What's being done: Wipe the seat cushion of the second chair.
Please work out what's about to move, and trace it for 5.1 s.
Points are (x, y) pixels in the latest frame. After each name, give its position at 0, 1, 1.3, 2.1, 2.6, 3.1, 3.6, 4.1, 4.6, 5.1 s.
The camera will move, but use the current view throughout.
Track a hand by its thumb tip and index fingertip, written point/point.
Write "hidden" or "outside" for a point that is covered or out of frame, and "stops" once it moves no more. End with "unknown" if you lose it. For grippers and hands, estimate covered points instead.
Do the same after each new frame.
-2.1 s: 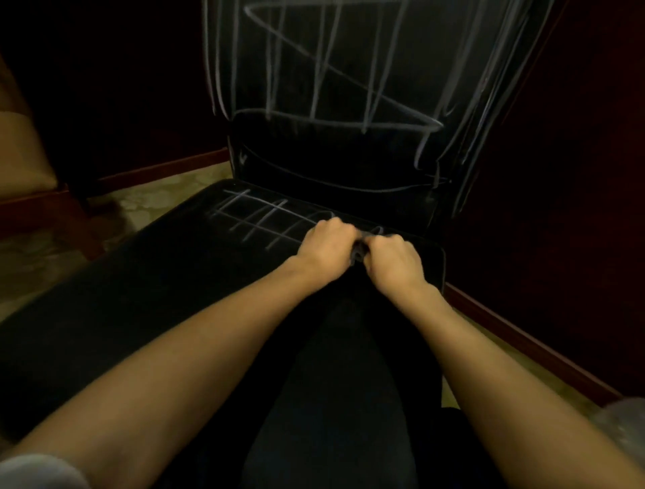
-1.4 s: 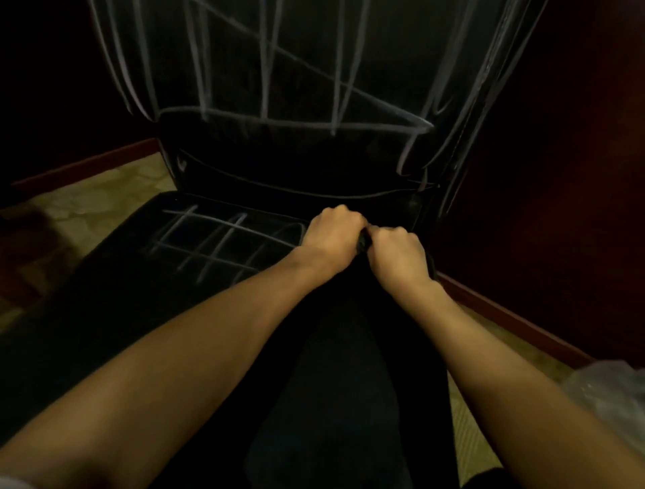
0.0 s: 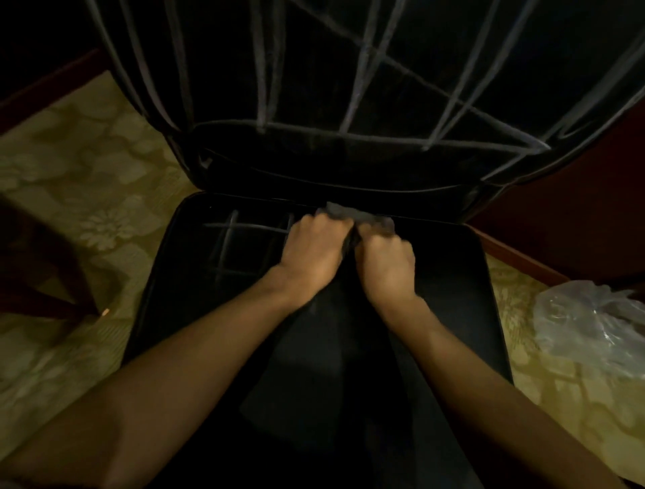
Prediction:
gray cleaning cloth: (355, 222) (298, 232) (278, 231) (230, 260) (190, 277) (143, 309) (162, 218) (289, 208) (212, 194) (427, 222)
left hand: (338, 232)/(343, 229) (283, 253)/(291, 241) (265, 247)/(275, 238) (207, 286)/(226, 267) (168, 313)/(180, 286) (116, 331)/(123, 305) (152, 222)/(159, 209) (273, 202)/(277, 199) (194, 199)/(206, 195) (409, 218)/(415, 216)
right hand: (366, 239)/(362, 233) (311, 255)/(308, 247) (300, 251)/(295, 248) (257, 291)/(245, 274) (219, 303)/(209, 287) (155, 311)/(152, 303) (170, 216)/(160, 206) (300, 212)/(300, 210) (234, 199)/(227, 193) (427, 233)/(425, 223)

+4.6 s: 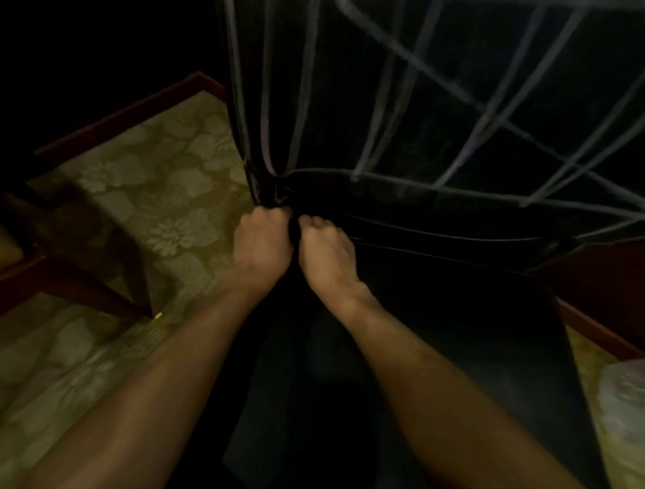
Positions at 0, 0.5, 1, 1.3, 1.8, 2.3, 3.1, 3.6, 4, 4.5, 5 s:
gray cleaning cloth: (294, 224) (509, 278) (591, 322) (589, 363) (569, 336) (368, 239) (279, 274) (273, 276) (273, 263) (288, 200) (291, 202)
left hand: (278, 228)/(287, 224) (490, 272)/(495, 270) (591, 305)/(580, 303) (591, 371)/(604, 363) (551, 340)/(551, 339) (339, 256)/(357, 238) (257, 272)/(261, 257) (258, 269)/(254, 246) (256, 242)/(253, 232) (266, 192)/(245, 189) (279, 212)/(266, 190)
right hand: (315, 231)/(307, 224) (508, 290)/(504, 279) (579, 323)/(570, 312) (590, 391)/(587, 380) (573, 368)/(572, 352) (383, 254)/(375, 250) (297, 263)/(303, 247) (288, 258)/(283, 249) (297, 254)/(297, 248) (310, 210)/(327, 215) (303, 210)/(312, 217)

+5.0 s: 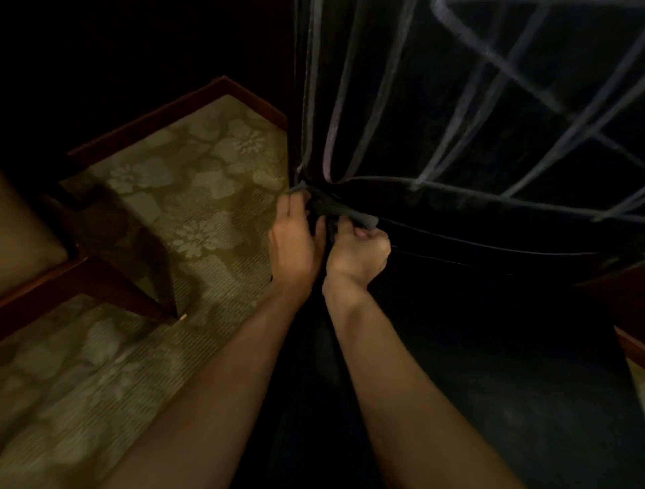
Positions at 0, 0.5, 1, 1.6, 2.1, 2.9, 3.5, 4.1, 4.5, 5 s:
gray cleaning cloth: (332, 209) (339, 202) (356, 196) (377, 193) (392, 206) (434, 212) (475, 225) (513, 242) (572, 260) (643, 291)
black swivel office chair: (433, 262) (433, 262) (433, 262) (433, 262) (433, 262) (433, 262) (433, 262) (433, 262) (433, 262) (523, 248)
left hand: (320, 218)/(307, 196) (331, 201)/(329, 212) (336, 197)/(339, 198) (361, 187)/(362, 188) (381, 201)/(375, 202) (415, 209)/(409, 211) (464, 219)/(463, 224) (490, 237)/(499, 235) (549, 252)/(553, 249) (614, 283)/(624, 282)
right hand: (345, 216)/(351, 224) (355, 213)/(354, 213) (375, 201)/(375, 197) (401, 199)/(399, 199) (416, 217)/(418, 215) (457, 222)/(461, 222) (500, 237)/(503, 234) (542, 259)/(544, 257) (600, 280)/(604, 280) outside

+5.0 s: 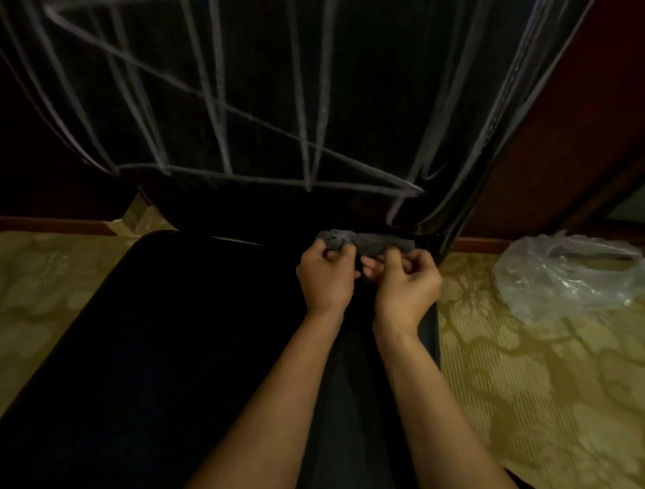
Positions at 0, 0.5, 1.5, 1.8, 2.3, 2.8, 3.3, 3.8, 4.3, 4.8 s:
gray cleaning cloth: (364, 243) (394, 255) (375, 237) (303, 230) (131, 267) (17, 368) outside outside outside outside
black swivel office chair: (287, 250) (285, 250) (273, 251) (259, 250) (218, 262) (157, 286) (127, 306) (78, 348) outside outside
left hand: (347, 246)/(351, 242) (378, 256)/(383, 256) (359, 243)/(361, 237) (283, 234)/(283, 236) (107, 284)/(106, 284) outside outside outside outside outside
right hand: (393, 250)/(392, 257) (418, 260)/(417, 263) (390, 238)/(395, 242) (326, 229)/(324, 229) (160, 258)/(157, 260) (52, 337)/(43, 345) outside outside outside outside

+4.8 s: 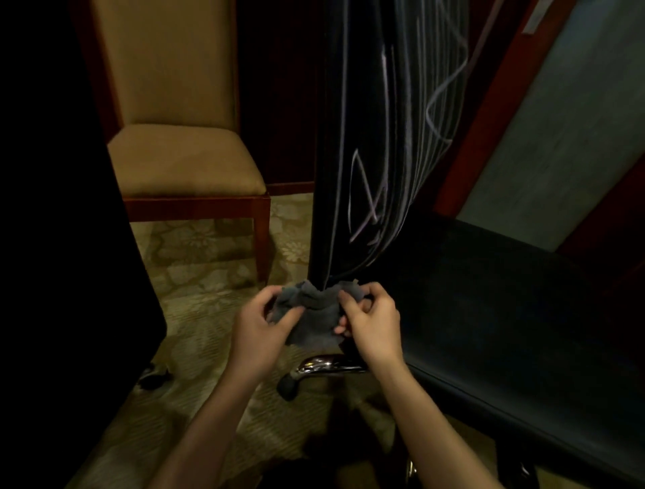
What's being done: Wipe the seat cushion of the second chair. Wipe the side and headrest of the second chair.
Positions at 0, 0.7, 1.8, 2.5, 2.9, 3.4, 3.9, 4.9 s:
gray cleaning cloth: (315, 311) (317, 318) (313, 299) (321, 200) (313, 209) (309, 102) outside outside
black swivel office chair: (408, 247) (423, 252) (414, 245) (426, 247) (425, 239) stops
left hand: (300, 308)/(298, 294) (301, 312)/(309, 298) (298, 301)/(303, 295) (308, 208)/(313, 199) (306, 227)/(306, 204) (298, 131)/(295, 94) outside outside
right hand: (341, 292)/(346, 294) (334, 313)/(347, 301) (328, 306)/(343, 290) (344, 214)/(361, 186) (332, 218)/(356, 186) (337, 101)/(368, 67) outside outside

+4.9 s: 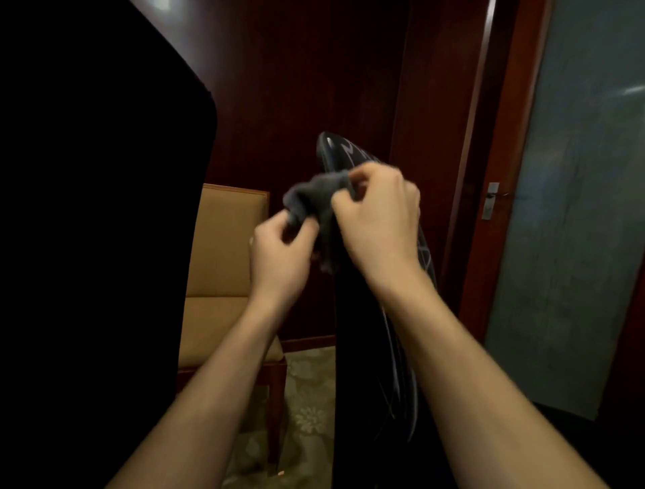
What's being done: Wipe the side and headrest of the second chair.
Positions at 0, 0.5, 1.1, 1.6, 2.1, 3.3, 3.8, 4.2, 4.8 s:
gray cleaning cloth: (319, 205) (314, 204) outside outside outside outside outside outside outside
black swivel office chair: (428, 413) (428, 413) (425, 430) (425, 433) (420, 430) (425, 455) (428, 476) (422, 487) (419, 471)
left hand: (317, 211)/(324, 222) (311, 215)/(314, 227) outside outside outside outside outside outside outside
right hand: (343, 184)/(341, 171) (344, 170)/(350, 166) outside outside outside outside outside outside outside

